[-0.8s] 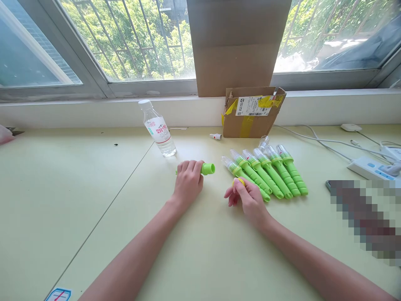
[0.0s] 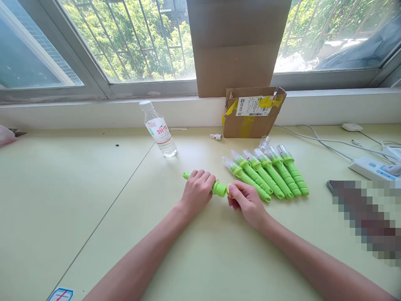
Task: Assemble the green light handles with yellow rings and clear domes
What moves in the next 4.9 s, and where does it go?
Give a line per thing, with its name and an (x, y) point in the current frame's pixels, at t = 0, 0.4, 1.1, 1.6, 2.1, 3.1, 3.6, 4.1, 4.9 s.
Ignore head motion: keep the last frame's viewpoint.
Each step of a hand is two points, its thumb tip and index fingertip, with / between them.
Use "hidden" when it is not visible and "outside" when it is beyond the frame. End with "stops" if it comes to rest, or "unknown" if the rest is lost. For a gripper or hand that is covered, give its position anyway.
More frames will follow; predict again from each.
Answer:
green plastic light handle: (206, 184) (206, 188) (206, 189) (207, 189) (207, 189) (206, 188) (207, 189) (210, 191) (211, 191)
left hand: (213, 181)/(212, 187) (216, 182)/(210, 191) (216, 184)/(211, 192) (216, 184)/(212, 194) (208, 188)/(212, 193) (211, 190)/(210, 193) (210, 192)/(211, 194) (209, 192)/(211, 196) (210, 191)/(208, 198)
right hand: (230, 186)/(234, 200) (230, 189)/(232, 203) (228, 187)/(233, 202) (227, 185)/(232, 198) (228, 186)/(219, 185) (225, 191)/(216, 176) (227, 197)/(216, 178) (229, 199)/(215, 182) (225, 195)/(213, 184)

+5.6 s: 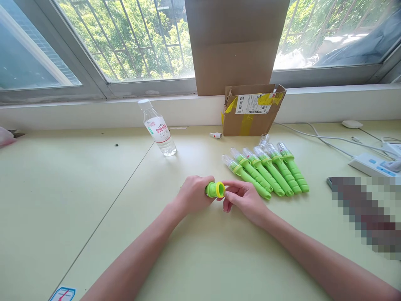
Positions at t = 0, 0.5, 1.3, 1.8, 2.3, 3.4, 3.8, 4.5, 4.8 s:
green plastic light handle: (209, 190) (210, 189) (214, 184) (217, 178) stops
yellow ring: (221, 190) (225, 190) (232, 181) (236, 174) stops
left hand: (212, 194)/(209, 195) (220, 191)/(211, 190) (212, 185)/(210, 185) (219, 182)/(212, 179) (222, 187)/(217, 183) (224, 185)/(220, 188) stops
right hand: (223, 193)/(215, 183) (228, 193)/(217, 183) (234, 187)/(222, 175) (239, 180)/(231, 172) (240, 180)/(229, 170) (239, 179)/(232, 172) stops

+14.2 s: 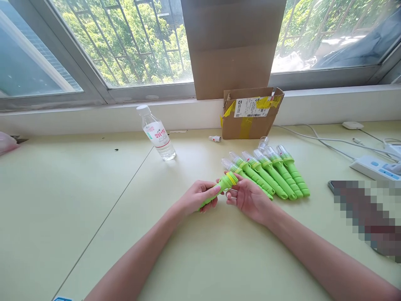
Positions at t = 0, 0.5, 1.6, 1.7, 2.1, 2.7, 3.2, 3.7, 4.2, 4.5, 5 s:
left hand: (221, 187)/(222, 200) (227, 198)/(219, 193) (223, 188)/(220, 201) (222, 187)/(222, 199) (227, 195)/(218, 193) (224, 189)/(221, 195) (223, 187)/(220, 200) (221, 183)/(222, 198) (226, 190)/(218, 194) (223, 187)/(219, 197) (222, 186)/(219, 198)

